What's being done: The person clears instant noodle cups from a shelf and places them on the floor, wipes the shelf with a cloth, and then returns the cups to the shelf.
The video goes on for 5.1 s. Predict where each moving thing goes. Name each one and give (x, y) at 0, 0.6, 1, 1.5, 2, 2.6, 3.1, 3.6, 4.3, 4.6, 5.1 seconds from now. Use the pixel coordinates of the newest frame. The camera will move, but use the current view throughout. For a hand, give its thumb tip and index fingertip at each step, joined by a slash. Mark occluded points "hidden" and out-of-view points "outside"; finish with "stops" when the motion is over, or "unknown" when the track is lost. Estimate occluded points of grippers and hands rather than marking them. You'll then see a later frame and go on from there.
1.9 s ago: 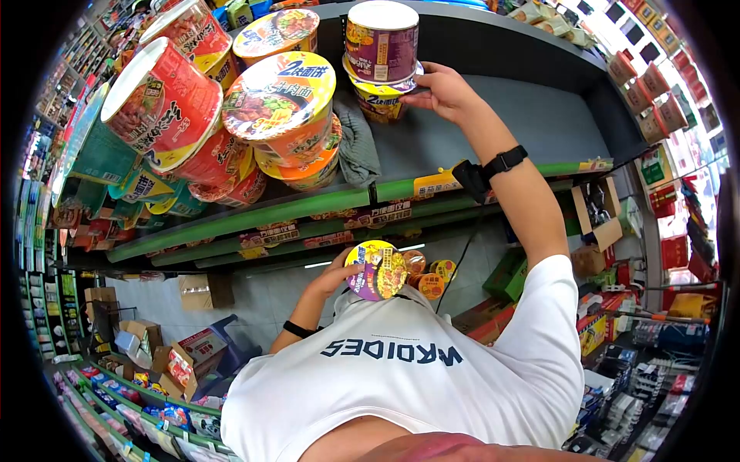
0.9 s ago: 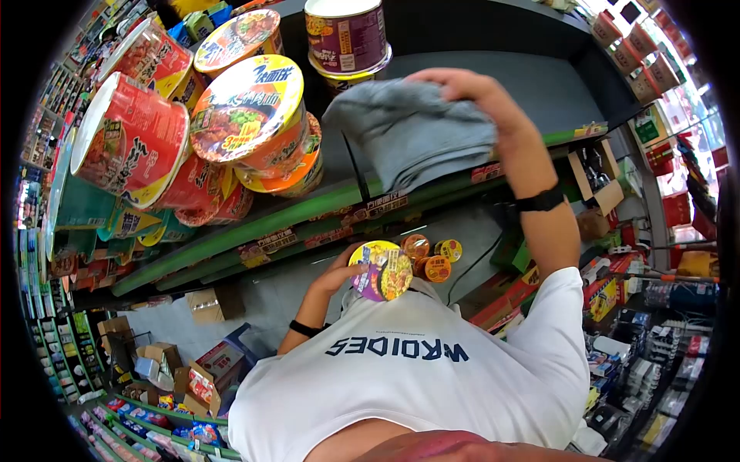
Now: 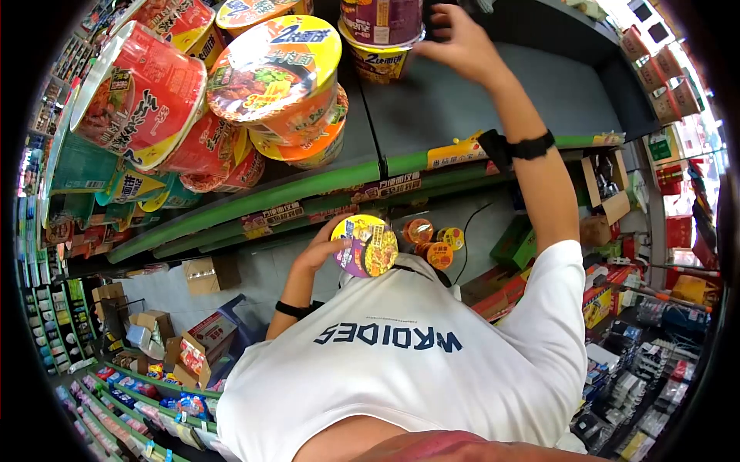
purple noodle cup with white base: (382, 18) (369, 18) (354, 16) (387, 13) (378, 21) (377, 18) (376, 15) (376, 15) (376, 15) (376, 15) (370, 10)
purple noodle cup with yellow lid: (364, 246) (378, 254) (374, 251) (372, 250) (374, 247) (420, 219) (394, 92) (387, 94) stops
left hand: (350, 241)/(353, 214) (366, 246)/(371, 222) (362, 242)/(365, 220) (361, 241)/(364, 220) (363, 239)/(366, 218) (389, 203)/(397, 191) (367, 202)/(380, 186) (360, 204)/(366, 196) (358, 204)/(363, 199) (359, 204)/(364, 199) (351, 206)/(357, 199)
right hand: (421, 44)/(439, 0) (369, 52)/outside (343, 19)/outside (370, 34)/outside (365, 44)/(433, 3) (438, 276)/(449, 204) (383, 128)/(431, 85) (388, 138)/(397, 67) (384, 128)/(392, 78) (412, 68)/(425, 24) (373, 30)/(405, 11)

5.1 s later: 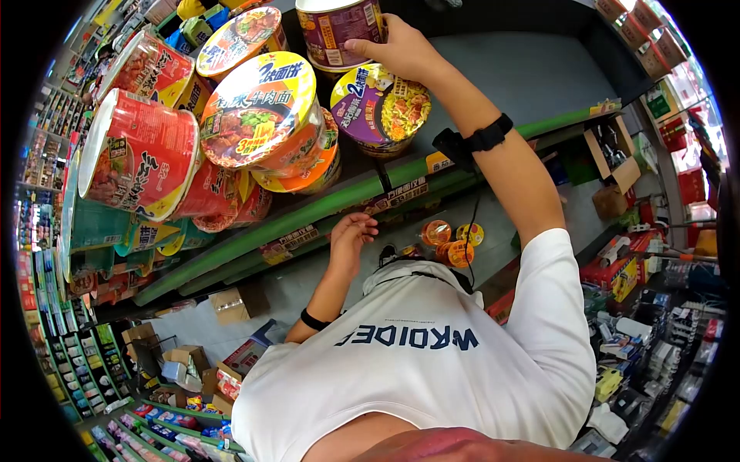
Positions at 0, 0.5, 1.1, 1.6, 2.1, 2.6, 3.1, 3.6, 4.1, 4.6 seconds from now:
purple noodle cup with white base: (340, 30) hidden hidden hidden hidden (347, 54) (347, 54) hidden hidden hidden
purple noodle cup with white base: hidden hidden (438, 243) (411, 256) (433, 256) (457, 230) (464, 128) (404, 75) (392, 90) (392, 102)
left hand: (361, 221)/(366, 214) (389, 227)/(393, 222) (419, 244)/(418, 246) (422, 258)/(425, 256) (416, 250)/(413, 238) (453, 283)/(419, 188) (413, 247)/(400, 184) (380, 199)/(361, 157) (399, 176)/(356, 126) (398, 197)/(368, 148)
right hand: (348, 48)/(375, 22) (501, 139)/(501, 118) (431, 290)/(428, 294) (410, 262)/(410, 265) (434, 272)/(433, 276) (488, 265)/(484, 251) (420, 201)/(516, 105) (362, 113)/(428, 42) (364, 129)/(429, 57) (375, 131)/(433, 61)

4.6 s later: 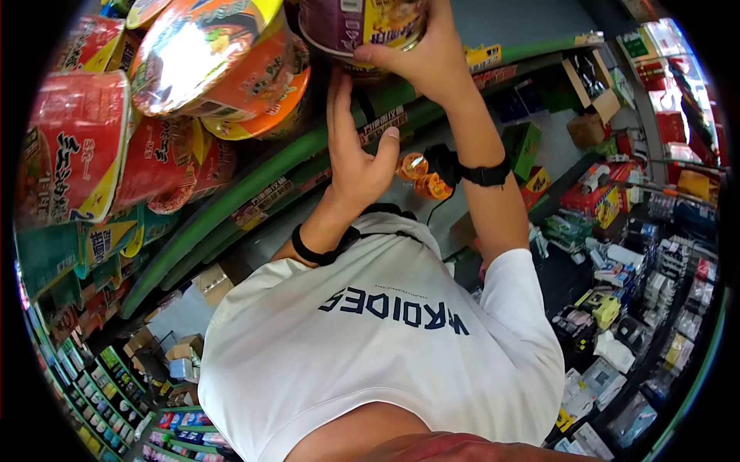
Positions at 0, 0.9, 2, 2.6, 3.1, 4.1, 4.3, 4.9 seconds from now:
purple noodle cup with white base: (362, 25) hidden hidden hidden hidden hidden outside outside
orange noodle cup: (436, 185) (436, 185) (436, 185) (436, 185) (430, 199) (489, 216) (504, 212) (533, 164)
orange noodle cup: (429, 183) (429, 183) (429, 183) (429, 183) (430, 188) (480, 195) (484, 186) (489, 164)
orange noodle cup: (424, 181) (424, 181) (424, 181) (424, 181) (425, 184) (470, 189) (472, 177) (498, 159)
left hand: (388, 125)/(346, 72) (405, 191)/(413, 181) (452, 209)/(452, 201) (432, 176)/(426, 179) (426, 175)/(432, 183) (474, 177)/(473, 182) (482, 168)/(469, 170) (488, 170)/(464, 147)
right hand: (358, 45)/outside (486, 237)/(493, 226) (497, 227)/(498, 223) (453, 200)/(450, 204) (440, 183)/(432, 189) (496, 187)/(483, 191) (509, 177)/(489, 184) (522, 137)/(495, 142)

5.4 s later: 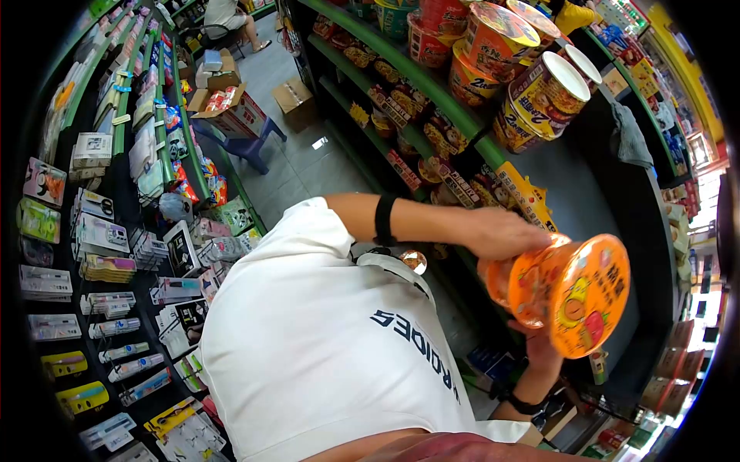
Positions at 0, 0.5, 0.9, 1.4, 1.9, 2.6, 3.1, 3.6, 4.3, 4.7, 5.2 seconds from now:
orange noodle cup: (578, 295) (680, 213) (649, 153) (629, 125) (628, 129) (657, 163) (631, 179) (588, 158) (586, 158) (592, 153) (599, 134)
orange noodle cup: (534, 285) (626, 219) (604, 175) (595, 152) (595, 155) (593, 148) (576, 139) (433, 148) (444, 180) stops
orange noodle cup: (502, 278) (579, 223) (570, 187) (578, 178) (565, 186) (561, 181) (561, 181) (561, 181) (545, 177) (552, 173) (565, 155)
left hand: (543, 243)/(549, 240) (640, 164)/(610, 180) (610, 136)/(602, 131) (584, 171)/(568, 125) (586, 180)/(586, 111) (588, 188)/(590, 124) (571, 189)/(563, 122) (399, 170)/(389, 121) (414, 193)/(413, 144) unknown
right hand: (569, 316)/(554, 287) (657, 258)/(631, 232) (651, 188)/(629, 170) (629, 164)/(606, 154) (620, 161)/(641, 142) (658, 179)/(672, 190) (647, 183)/(662, 187) (589, 155)/(617, 140) (553, 173)/(603, 171) (565, 167)/(595, 168) (575, 144)/(600, 155)

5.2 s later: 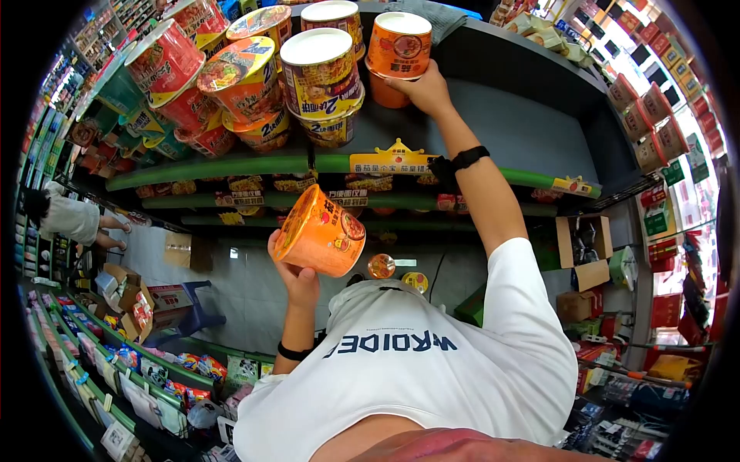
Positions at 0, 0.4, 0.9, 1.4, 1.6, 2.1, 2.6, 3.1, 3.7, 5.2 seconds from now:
gray cloth: (439, 17) (439, 17) (439, 8) (457, 24) (462, 29) stops
orange noodle cup: (320, 233) (317, 235) (302, 232) (313, 222) (319, 220) (315, 236) (324, 238) (330, 243) (347, 216) (400, 106)
left hand: (309, 270)/(278, 227) (306, 270)/(274, 231) (293, 264)/(261, 232) (304, 249)/(273, 219) (309, 248)/(280, 217) (304, 264)/(275, 233) (313, 269)/(284, 233) (322, 272)/(291, 235) (345, 254)/(300, 206) (399, 160)/(399, 141)
right hand: (387, 78)/(416, 59) (410, 68)/(425, 52) (457, 9)/(460, 10) (455, 50)/(481, 44) (396, 79)/(435, 48) (387, 76)/(420, 52) (383, 64)/(431, 38) (375, 65)/(434, 40) (395, 72)/(440, 45) (406, 127)/(425, 107)

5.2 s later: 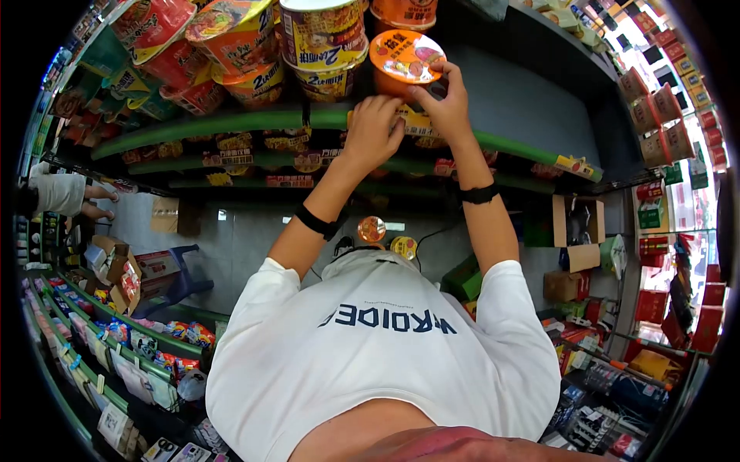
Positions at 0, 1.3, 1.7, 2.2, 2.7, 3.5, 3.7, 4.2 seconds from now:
orange noodle cup: (371, 230) (371, 230) (366, 231) (371, 247) (352, 267) (454, 191) (440, 33) hidden
orange noodle cup: hidden (383, 230) (376, 229) (388, 234) (375, 227) (345, 182) (335, 191) (308, 194)
left hand: (402, 119)/(402, 98) (371, 219)/(360, 219) (371, 218)/(371, 226) (366, 223)/(371, 236) (354, 218)/(368, 227) (310, 183)/(345, 177) (301, 193)/(337, 189) (275, 195)/(311, 191)
right hand: (412, 85)/(433, 66) (374, 239)/(382, 245) (384, 232)/(378, 232) (384, 245)/(389, 242) (370, 268)/(394, 238) (478, 212)/(496, 149) (428, 54)/(494, 20) (388, 69)/(455, 32)

